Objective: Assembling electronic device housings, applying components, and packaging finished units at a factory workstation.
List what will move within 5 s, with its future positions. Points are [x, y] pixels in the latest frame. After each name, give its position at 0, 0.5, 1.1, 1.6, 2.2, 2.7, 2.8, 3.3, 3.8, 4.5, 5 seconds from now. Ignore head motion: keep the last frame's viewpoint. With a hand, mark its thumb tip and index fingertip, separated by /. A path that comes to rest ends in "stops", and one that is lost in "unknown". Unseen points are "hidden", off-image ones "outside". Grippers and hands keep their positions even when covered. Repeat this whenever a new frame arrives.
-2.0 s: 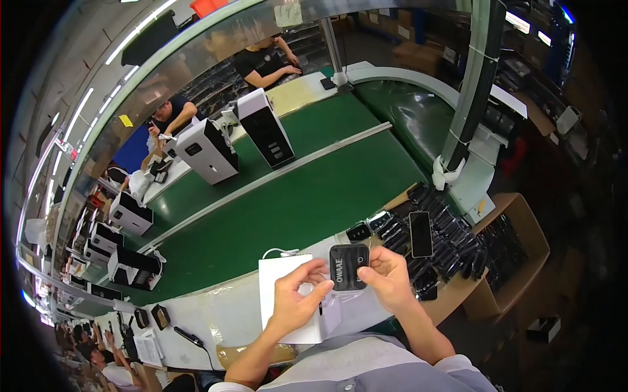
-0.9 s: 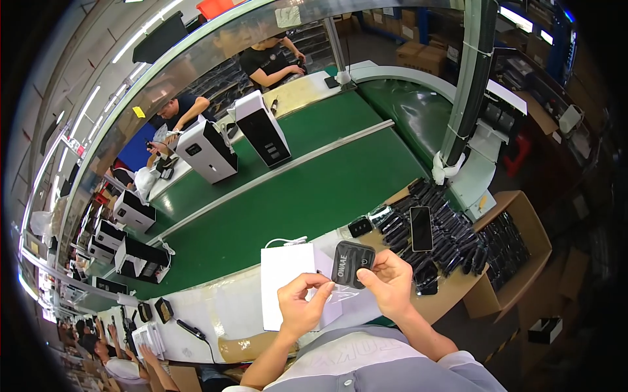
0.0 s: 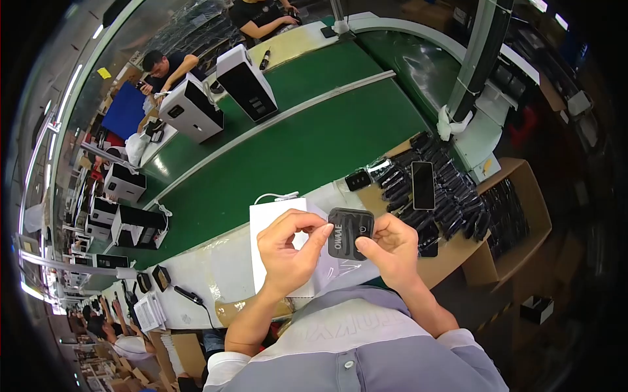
black control panel with clear film: [349, 234] [340, 229] [333, 227] [332, 222] [331, 220] [325, 221] [330, 225] [335, 235] [332, 238] [335, 232] [343, 245]
left hand: [327, 229]/[323, 222] [328, 239]/[330, 231] [321, 236]/[322, 232] [320, 232]/[322, 227] [324, 230]/[322, 226] [324, 241]/[322, 234] [327, 245]/[325, 239] [333, 250]/[332, 241] [327, 246]/[327, 245] [342, 249]/[332, 246] [351, 264]/[340, 249]
right hand: [360, 242]/[366, 236] [355, 231]/[356, 226] [352, 236]/[357, 237] [347, 243]/[355, 254] [351, 243]/[355, 227] [340, 255]/[337, 232] [338, 253]/[341, 234] [339, 241]/[348, 223] [352, 233]/[356, 228] [339, 238]/[347, 239] [351, 240]/[356, 249]

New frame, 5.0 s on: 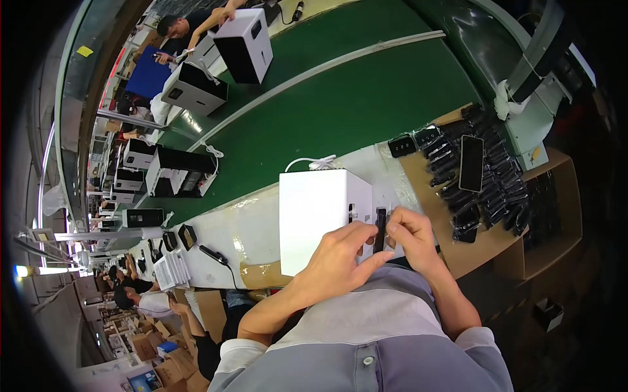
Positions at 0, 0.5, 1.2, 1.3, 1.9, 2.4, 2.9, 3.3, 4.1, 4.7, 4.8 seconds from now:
black control panel with clear film: [380, 230] [375, 230] [374, 227] [374, 227] [378, 228] [375, 228] [357, 226] [348, 225] stops
white and black appliance housing with cord: [322, 218] [322, 218] [334, 211] [333, 211] [340, 211] [337, 212] [333, 213] [325, 215] stops
left hand: [385, 255]/[375, 235] [285, 202]/[265, 172] [331, 228]/[320, 199] [341, 233]/[337, 206] [348, 235]/[352, 222] [343, 234]/[347, 224] [306, 205]/[284, 165] [309, 205]/[277, 166] [309, 207]/[279, 166] stops
right hand: [389, 225]/[393, 234] [384, 218]/[388, 229] [379, 219]/[385, 230] [381, 218]/[386, 230] [386, 220]/[391, 231] [383, 220]/[389, 231] [363, 220]/[369, 230] [353, 222]/[361, 228] [349, 226]/[359, 228] [347, 229]/[359, 228] [350, 237]/[361, 232]

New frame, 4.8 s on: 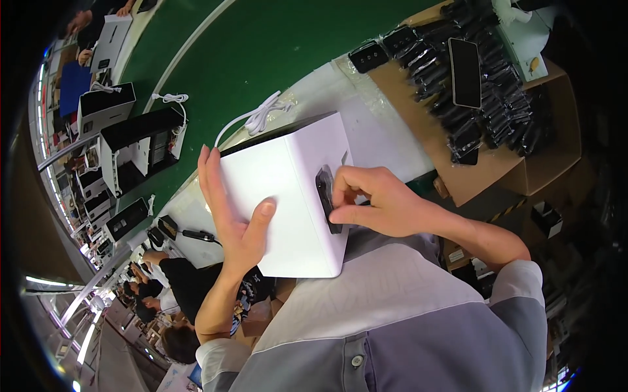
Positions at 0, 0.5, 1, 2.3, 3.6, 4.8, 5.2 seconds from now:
white and black appliance housing with cord: [290, 197] [296, 199] [297, 199] [306, 262] hidden hidden hidden
left hand: [275, 200]/[214, 152] [273, 200]/[217, 153] [257, 195]/[209, 154] [300, 210]/[307, 186] unknown
right hand: [334, 221]/[347, 209] [343, 223]/[347, 208] [356, 238]/[344, 199] [414, 196]/[407, 189] [486, 256]/[549, 224] [543, 44]/[561, 50] [536, 30]/[553, 39]

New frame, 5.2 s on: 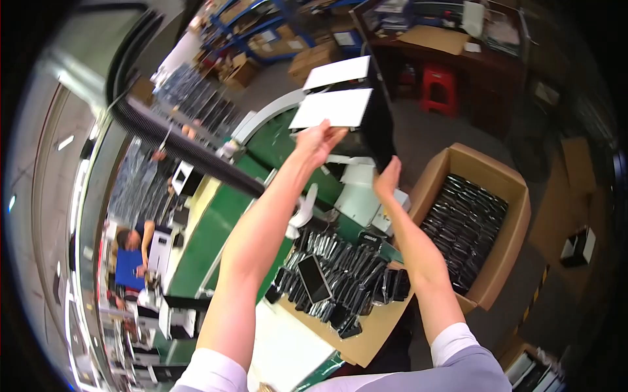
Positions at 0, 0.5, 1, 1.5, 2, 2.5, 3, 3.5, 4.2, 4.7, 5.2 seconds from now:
white and black appliance housing with cord: [345, 124] [325, 146] stops
white and black appliance housing with cord: [182, 318] [182, 318] [187, 312] [181, 327] [253, 357] [274, 348] [262, 350] [244, 354] [229, 354] stops
black control panel with clear film: hidden hidden hidden hidden hidden [346, 328] [346, 328] [346, 328] [332, 349] [329, 336] [291, 356]
left hand: [324, 121]/[329, 120] [273, 345]/[275, 334] [180, 314]/[166, 302] [155, 316]/[155, 300] [218, 336]/[226, 325] [236, 355]/[234, 351] [285, 385]/[283, 380] [234, 374]/[231, 372] [198, 348]/[194, 340] [283, 367]/[282, 359] [292, 362]/[294, 352]
right hand: [374, 171]/[390, 155] [403, 245]/[407, 232] [321, 338]/[322, 329] [266, 330]/[264, 343] [281, 351]/[283, 345] [295, 339]/[299, 333] [311, 348]/[314, 340] [351, 339]/[353, 332] [345, 344]/[348, 345] [345, 327]/[344, 328] [315, 346]/[315, 346]

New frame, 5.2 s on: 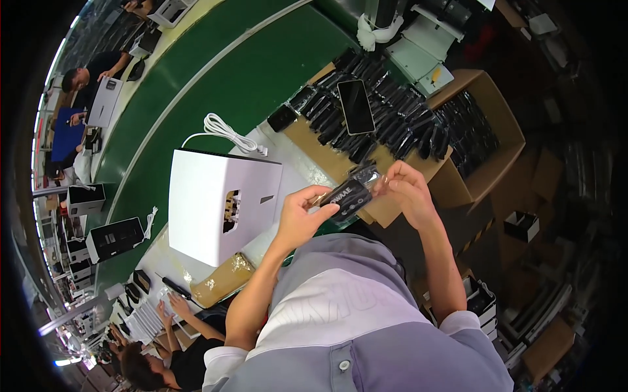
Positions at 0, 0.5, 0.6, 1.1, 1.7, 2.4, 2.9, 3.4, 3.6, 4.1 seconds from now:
black control panel with clear film: [347, 197] [318, 219] [310, 222] [295, 232] [309, 237] [305, 235] [295, 223] [291, 216] [292, 210] [295, 212]
left hand: [336, 208]/[337, 194] [299, 225]/[297, 208] [289, 227]/[285, 211] [271, 230]/[267, 222] [278, 236]/[278, 232] [290, 246]/[290, 228] [282, 234]/[280, 225] [279, 225]/[277, 219] [282, 223]/[279, 218] [282, 218]/[284, 213]
right hand: [391, 182]/[390, 182] [344, 201]/[350, 198] [341, 204]/[347, 202] [326, 216]/[320, 210] [351, 221]/[341, 224] [323, 216]/[317, 197] [322, 220]/[322, 219] [310, 226]/[313, 221] [309, 221]/[313, 218] [316, 212]/[316, 207]

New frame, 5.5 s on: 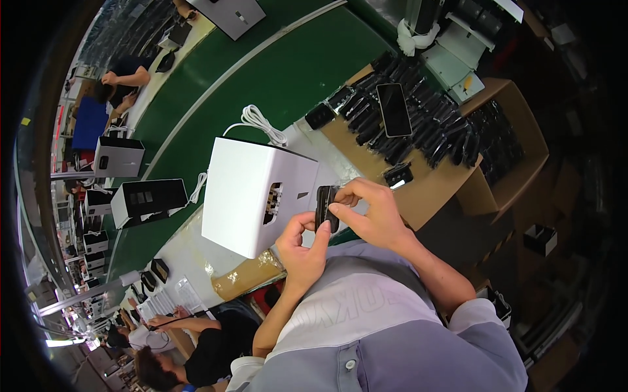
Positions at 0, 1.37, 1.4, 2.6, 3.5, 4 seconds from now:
black control panel with clear film: [327, 209] [328, 194] [327, 194] [289, 198] [287, 197] [287, 208]
left hand: [326, 223]/[321, 216] [212, 192]/[213, 200] [212, 193]/[213, 201] [242, 176]/[234, 154] [245, 182]/[233, 155] [245, 177]/[236, 154]
right hand: [341, 206]/[343, 199] [344, 183]/[326, 180] [343, 184]/[326, 181] [292, 204]/[301, 205] [286, 206]/[299, 205] [289, 238]/[301, 231]

